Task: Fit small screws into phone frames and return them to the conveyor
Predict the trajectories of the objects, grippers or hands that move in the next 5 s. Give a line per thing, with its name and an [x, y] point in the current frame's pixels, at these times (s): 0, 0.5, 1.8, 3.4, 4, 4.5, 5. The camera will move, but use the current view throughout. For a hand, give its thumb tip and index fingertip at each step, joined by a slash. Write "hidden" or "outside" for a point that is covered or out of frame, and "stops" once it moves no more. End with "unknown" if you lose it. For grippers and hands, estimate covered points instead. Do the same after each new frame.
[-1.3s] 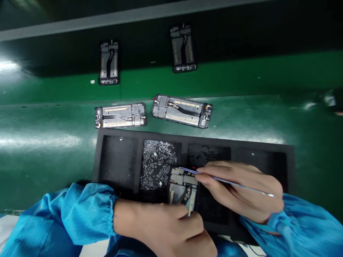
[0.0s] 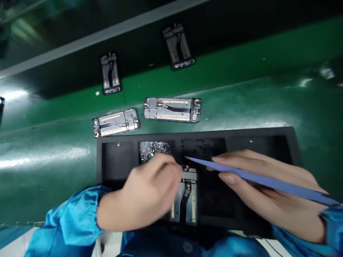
blue tweezers: [260, 180] [287, 186] [260, 170] hidden [214, 167] [226, 164] [256, 154]
left hand: [175, 174]/[181, 173] [172, 168]/[171, 165] [170, 158]/[170, 161] [170, 163]/[176, 168] [172, 167]/[177, 170] [173, 168]/[176, 169] [181, 166]/[176, 165]
right hand: [222, 166]/[211, 163] [250, 174]/[244, 172] [232, 166]/[232, 161] unknown

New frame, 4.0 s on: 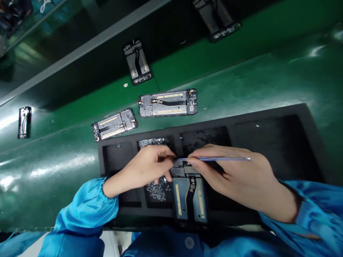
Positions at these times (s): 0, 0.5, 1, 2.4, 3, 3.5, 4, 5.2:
blue tweezers: [212, 158] [224, 154] [256, 140] [237, 146] [238, 146] [294, 134] [225, 6] [247, 201]
phone frame with flex cable: [189, 193] [190, 193] [194, 192] [193, 191] [193, 194] [191, 203] hidden [143, 66]
phone frame with flex cable: [137, 61] [137, 61] [137, 61] [137, 61] [137, 61] [137, 61] [187, 12] [203, 212]
left hand: [172, 163]/[177, 166] [173, 164]/[176, 165] [180, 161]/[176, 161] [180, 160]/[175, 161] [181, 161]/[173, 160] [167, 186]/[153, 165] unknown
right hand: [191, 156]/[186, 163] [199, 153]/[200, 159] [225, 138]/[250, 165] [219, 144]/[213, 151] [222, 143]/[218, 153] [271, 129]/[248, 123] [181, 58]/[189, 47] [242, 221]/[223, 203]

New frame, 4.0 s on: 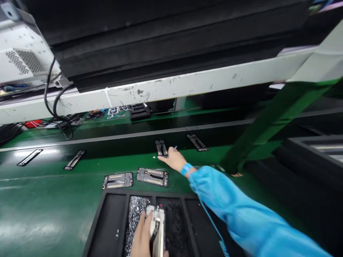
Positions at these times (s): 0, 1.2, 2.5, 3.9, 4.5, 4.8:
blue tweezers: [175, 148] [175, 224] [174, 203] [182, 203] [181, 202] [173, 201]
phone frame with flex cable: [161, 148] outside [164, 255] [163, 249] [162, 243] [160, 239]
right hand: [162, 157]/[166, 154] [168, 227]/[169, 235] [162, 202]/[166, 205] [174, 206]/[176, 211] [174, 203]/[176, 208] unknown

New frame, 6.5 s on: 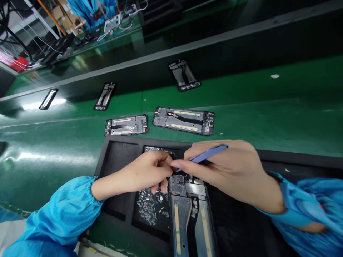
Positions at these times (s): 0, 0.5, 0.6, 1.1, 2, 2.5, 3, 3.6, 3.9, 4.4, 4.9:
blue tweezers: [202, 157] [232, 150] [225, 152] [232, 150] [217, 166] [218, 170] [216, 168] [228, 161] [221, 156] [213, 163] hidden
phone frame with flex cable: [192, 219] [192, 218] [192, 218] [189, 210] [185, 205] [185, 205] [185, 205] [185, 205] [185, 205] [190, 212] [192, 217]
left hand: [167, 176]/[173, 174] [169, 176]/[176, 174] [168, 173]/[174, 172] [176, 169]/[175, 175] [153, 140]/[155, 137] [153, 138]/[153, 135] [154, 138]/[156, 140] [161, 149]/[164, 154] [165, 164]/[172, 168] [166, 169]/[178, 175] [173, 165]/[180, 166]
right hand: [175, 158]/[191, 170] [191, 151]/[214, 169] [192, 149]/[227, 171] [202, 145]/[201, 158] [190, 166]/[182, 163] [192, 166]/[183, 166] [193, 166]/[181, 165] [196, 162]/[186, 161] [191, 165]/[186, 165] [184, 172]/[180, 171] unknown

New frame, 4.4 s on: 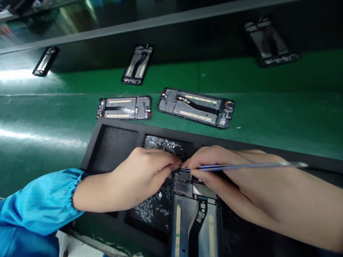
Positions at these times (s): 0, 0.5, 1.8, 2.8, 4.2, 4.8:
blue tweezers: [242, 166] hidden [315, 198] [242, 145] [230, 145] [263, 124]
phone frame with flex cable: [197, 220] [199, 225] [199, 225] [200, 225] [200, 228] [203, 234]
left hand: [168, 164]/[182, 172] [178, 161]/[186, 162] [178, 160]/[183, 154] [173, 167]/[183, 177] [180, 176]/[179, 172] [192, 178]/[180, 176]

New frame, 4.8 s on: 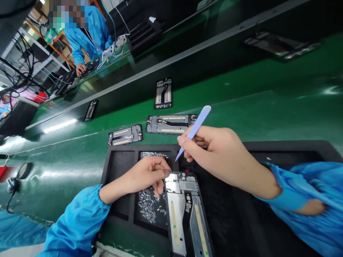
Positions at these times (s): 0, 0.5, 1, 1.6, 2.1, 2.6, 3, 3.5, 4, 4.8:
blue tweezers: [193, 132] [228, 108] [269, 90] [229, 100] hidden outside outside [224, 116] [206, 56] [212, 225]
phone frame with flex cable: [188, 216] [187, 228] [173, 203] [134, 76] [133, 81] stops
phone frame with flex cable: [163, 94] [163, 94] [163, 94] [163, 94] [163, 94] [163, 94] [163, 94] [163, 94] [196, 77] [193, 243]
black foam screw tray: [188, 200] [188, 200] [188, 200] [188, 200] [184, 220] [78, 178] [108, 209] [135, 206] [180, 200] [180, 200]
left hand: [175, 175]/[168, 176] [161, 178]/[160, 174] [171, 204]/[153, 174] [151, 86]/[145, 82] [164, 168]/[165, 158] [44, 189]/[49, 189] outside/[103, 244] unknown
right hand: [179, 138]/[188, 152] [197, 115]/[197, 123] [243, 81]/[220, 92] [221, 91]/[205, 93] unknown

